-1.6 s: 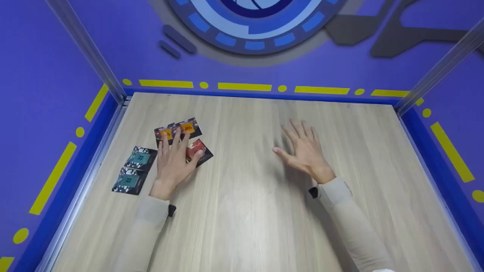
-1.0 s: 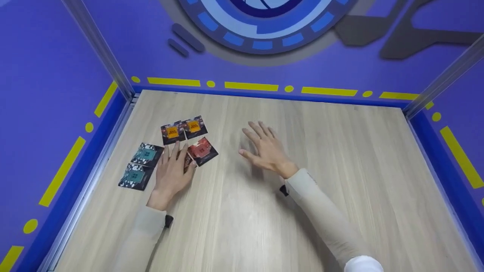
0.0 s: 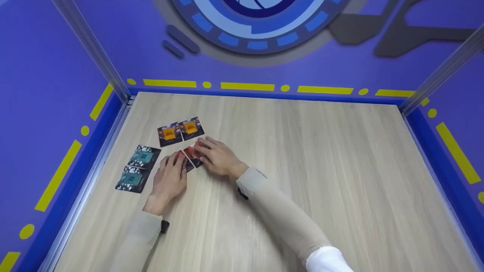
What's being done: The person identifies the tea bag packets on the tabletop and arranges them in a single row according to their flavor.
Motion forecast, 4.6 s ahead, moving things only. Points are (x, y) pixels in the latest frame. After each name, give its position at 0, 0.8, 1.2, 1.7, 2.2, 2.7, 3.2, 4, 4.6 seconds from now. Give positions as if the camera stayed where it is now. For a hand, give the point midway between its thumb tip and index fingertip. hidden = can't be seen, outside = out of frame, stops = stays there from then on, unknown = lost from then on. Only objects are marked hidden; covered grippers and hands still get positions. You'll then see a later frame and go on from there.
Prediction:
red tea bag packet: (197, 154) (198, 152) (203, 152) (211, 153) (230, 154) (251, 153) (272, 155) (299, 162) (317, 165)
right hand: (202, 154) (197, 158) (202, 159) (210, 161) (229, 161) (250, 159) (270, 160) (296, 167) (313, 168)

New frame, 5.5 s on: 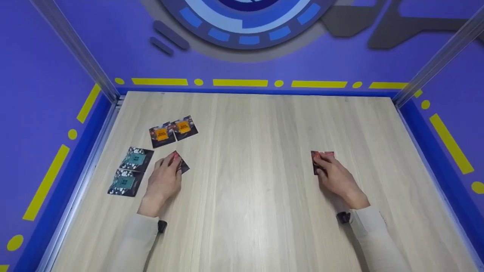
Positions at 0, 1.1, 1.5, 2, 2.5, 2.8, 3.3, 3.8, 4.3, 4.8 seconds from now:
red tea bag packet: (176, 162) (211, 161) (227, 161) (245, 161) (260, 161) (265, 162) (271, 163) (279, 163) (287, 163) (294, 162)
left hand: (184, 166) (220, 164) (236, 164) (254, 165) (269, 166) (274, 167) (280, 167) (289, 168) (297, 167) (303, 167)

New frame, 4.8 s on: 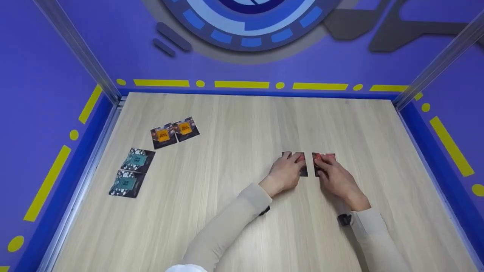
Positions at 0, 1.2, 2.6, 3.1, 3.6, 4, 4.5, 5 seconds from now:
left hand: (304, 169) (311, 168) (253, 137) (227, 131) (203, 128) (196, 129) (196, 130) (200, 132)

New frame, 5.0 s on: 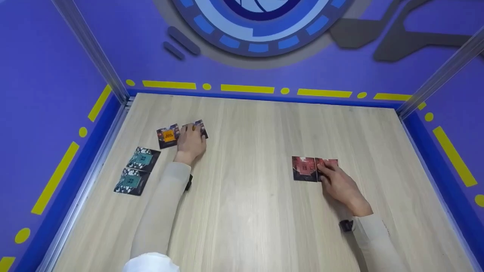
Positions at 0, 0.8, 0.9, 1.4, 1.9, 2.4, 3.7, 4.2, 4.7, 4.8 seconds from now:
orange-label dark tea bag packet: (194, 131) (204, 137) (207, 139) (215, 144) (224, 148) (237, 153) (274, 167) (279, 167) stops
left hand: (205, 133) (215, 140) (217, 142) (225, 147) (234, 152) (246, 157) (283, 171) (288, 171) stops

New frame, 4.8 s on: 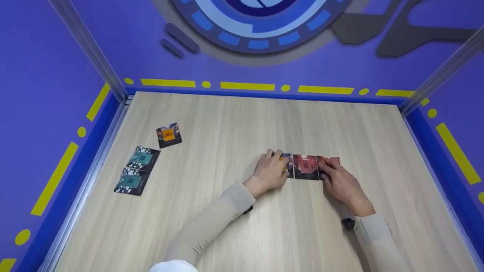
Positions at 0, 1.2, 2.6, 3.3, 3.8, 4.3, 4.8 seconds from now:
orange-label dark tea bag packet: (169, 135) (169, 135) (169, 135) (171, 136) (180, 138) (185, 139) (195, 142)
left hand: (290, 169) (239, 141) (180, 134) (184, 136) (192, 140) (199, 141) (208, 144)

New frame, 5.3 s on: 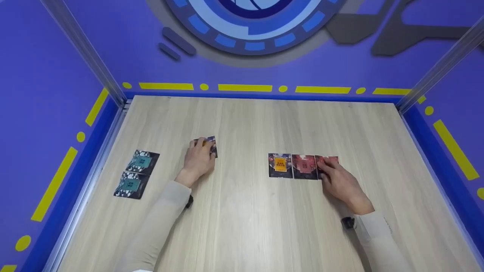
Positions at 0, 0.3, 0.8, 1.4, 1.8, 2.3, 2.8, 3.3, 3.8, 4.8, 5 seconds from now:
orange-label dark tea bag packet: (206, 148) (212, 150) (222, 153) (234, 158) (243, 161) (251, 164) (255, 164) stops
left hand: (217, 151) (222, 153) (230, 156) (243, 160) (253, 163) (261, 166) (265, 166) (266, 167) (262, 166) (194, 157) (178, 156)

